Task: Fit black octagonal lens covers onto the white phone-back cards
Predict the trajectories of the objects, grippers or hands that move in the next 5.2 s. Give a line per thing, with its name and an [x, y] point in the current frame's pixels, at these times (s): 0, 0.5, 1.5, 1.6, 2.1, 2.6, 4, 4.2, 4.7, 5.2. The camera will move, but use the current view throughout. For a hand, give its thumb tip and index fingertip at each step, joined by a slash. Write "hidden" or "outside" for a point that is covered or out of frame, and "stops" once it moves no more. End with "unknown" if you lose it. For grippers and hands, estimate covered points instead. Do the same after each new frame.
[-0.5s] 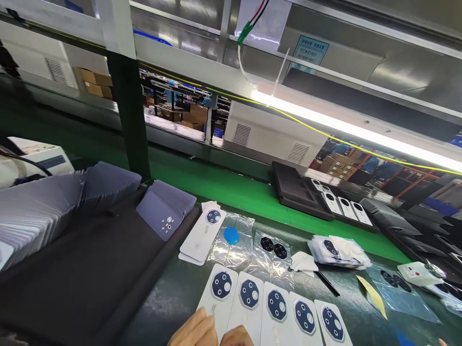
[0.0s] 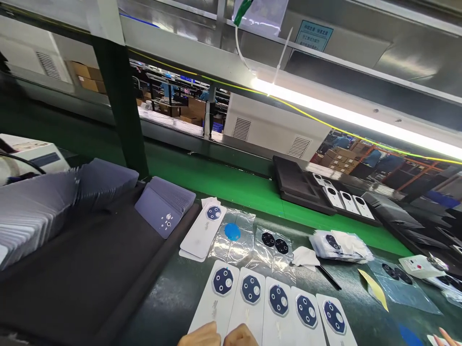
small dark cleaning wad: hidden [248, 307] [225, 283] [224, 283] [223, 283] hidden hidden hidden [233, 280] [228, 278]

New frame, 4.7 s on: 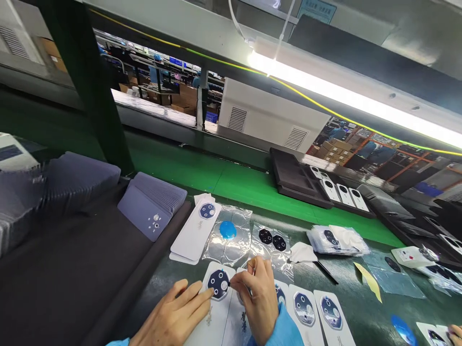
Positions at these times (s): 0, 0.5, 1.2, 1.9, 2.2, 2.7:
left hand: [202, 309]/[211, 304] [202, 302]/[211, 295] stops
right hand: [238, 274]/[232, 282] [231, 271]/[227, 280] [216, 267]/[217, 280] [211, 264]/[216, 279] stops

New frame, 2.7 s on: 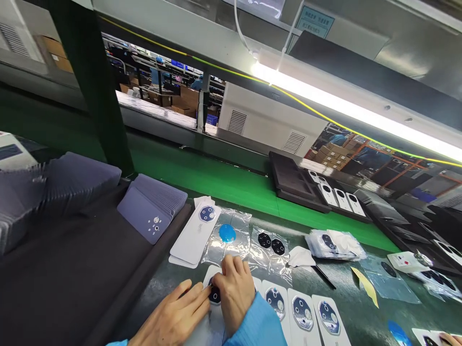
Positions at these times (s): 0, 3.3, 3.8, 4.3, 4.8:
left hand: [200, 306]/[211, 302] [205, 289]/[225, 297] [220, 275]/[231, 276] [235, 276]/[231, 277] [221, 275]/[232, 281]

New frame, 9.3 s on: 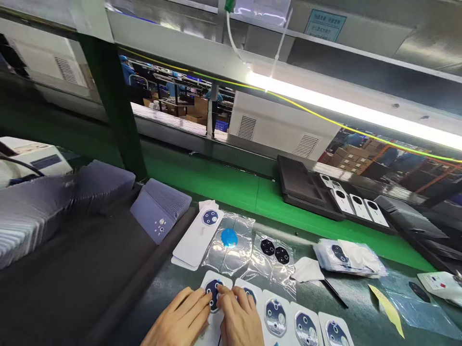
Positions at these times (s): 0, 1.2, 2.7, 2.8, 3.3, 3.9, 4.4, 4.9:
left hand: [205, 316]/[213, 309] [205, 313]/[207, 311] [208, 278]/[219, 281] [208, 278]/[220, 280] [213, 272]/[223, 278] [216, 272]/[223, 285] [213, 278]/[222, 287] [208, 279]/[222, 289]
right hand: [229, 306]/[215, 306] [208, 286]/[206, 295] [225, 297]/[216, 299] [221, 312]/[211, 312] [222, 321]/[207, 320] [220, 314]/[208, 317] [231, 290]/[226, 284] [228, 293]/[224, 283]

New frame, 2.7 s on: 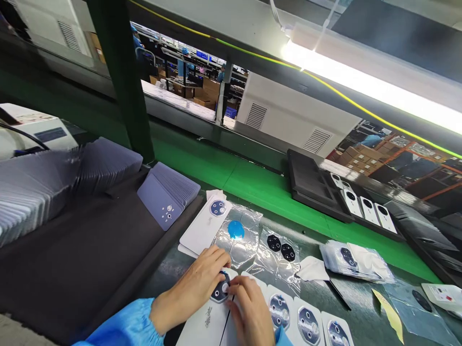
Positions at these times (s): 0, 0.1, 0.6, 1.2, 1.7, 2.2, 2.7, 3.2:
left hand: [216, 270]/[228, 275] [216, 270]/[228, 274] [221, 265]/[231, 273] [224, 265]/[231, 279] [220, 271]/[230, 280] [216, 272]/[230, 284] [214, 276]/[229, 287] [220, 275]/[225, 290]
right hand: [233, 291]/[224, 292] [230, 307]/[218, 305] [230, 316]/[214, 311] [229, 309]/[215, 309] [239, 285]/[234, 278] [235, 287]/[231, 277] [232, 295]/[226, 278] [231, 296]/[228, 279]

